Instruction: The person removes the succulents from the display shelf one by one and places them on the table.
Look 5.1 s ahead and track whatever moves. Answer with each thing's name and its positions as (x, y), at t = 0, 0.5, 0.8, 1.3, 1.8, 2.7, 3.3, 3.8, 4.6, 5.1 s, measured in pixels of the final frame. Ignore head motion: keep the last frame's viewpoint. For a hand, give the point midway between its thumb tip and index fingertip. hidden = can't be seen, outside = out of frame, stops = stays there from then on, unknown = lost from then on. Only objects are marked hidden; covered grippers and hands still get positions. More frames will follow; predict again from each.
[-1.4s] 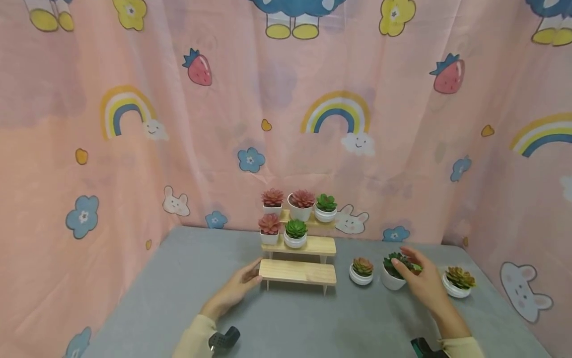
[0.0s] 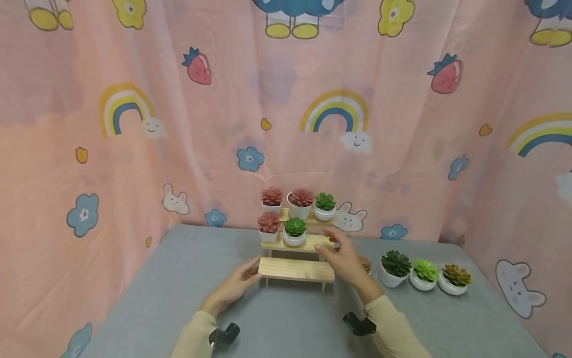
green pointed-leaf succulent in round white pot: (295, 232) (295, 232) (295, 232) (295, 232) (295, 233) (312, 244) (337, 259) (354, 265) (366, 278) (365, 290)
right hand: (326, 236) (307, 230) (305, 229) (304, 229) (301, 233) (318, 243) (345, 258) (364, 265) (377, 275) (374, 287)

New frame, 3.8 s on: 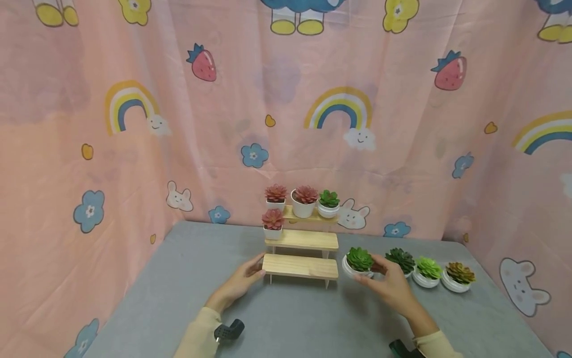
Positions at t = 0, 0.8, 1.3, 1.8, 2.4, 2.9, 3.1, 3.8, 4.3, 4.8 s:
green pointed-leaf succulent in round white pot: (357, 263) (370, 276) (369, 288) (372, 295) stops
right hand: (368, 262) (380, 273) (377, 284) (376, 290) (373, 286) (375, 278) (375, 276) (372, 270) (366, 269) (352, 268)

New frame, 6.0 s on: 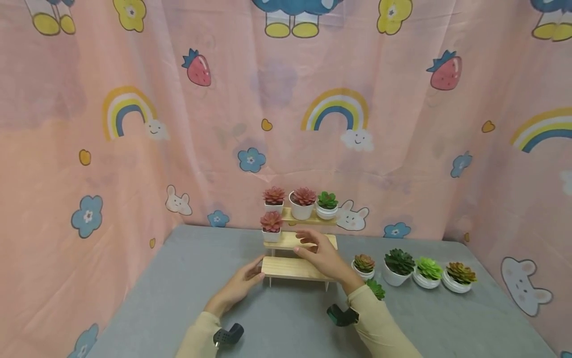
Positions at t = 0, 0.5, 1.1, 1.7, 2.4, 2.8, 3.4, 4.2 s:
red succulent in square white pot: (272, 226) (272, 226) (272, 226) (270, 228) (275, 238) (282, 245) (311, 254) (350, 263)
right hand: (303, 238) (295, 230) (285, 226) (282, 228) (287, 237) (294, 245) (321, 253) (358, 260)

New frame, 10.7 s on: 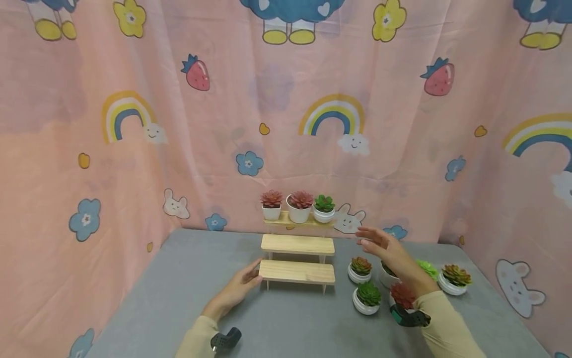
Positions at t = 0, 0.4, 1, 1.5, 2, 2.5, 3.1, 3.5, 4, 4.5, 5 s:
green round-leaf succulent in round white pot: (324, 209) (324, 209) (324, 209) (324, 209) (325, 208) (331, 206) (348, 211) (357, 217) (371, 231) (389, 247) (408, 260)
right hand: (366, 233) (353, 220) (337, 206) (333, 207) (333, 208) (340, 206) (358, 210) (368, 218) (380, 230) (397, 245) (415, 259)

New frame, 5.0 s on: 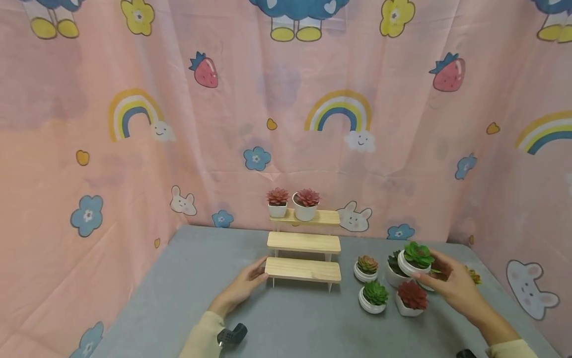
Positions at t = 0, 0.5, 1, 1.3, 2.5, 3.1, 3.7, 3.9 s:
green round-leaf succulent in round white pot: (416, 260) (433, 272) (449, 288) (450, 296) (448, 306) stops
right hand: (423, 258) (440, 271) (459, 284) (460, 294) (455, 305) (464, 291) (445, 265) (431, 256)

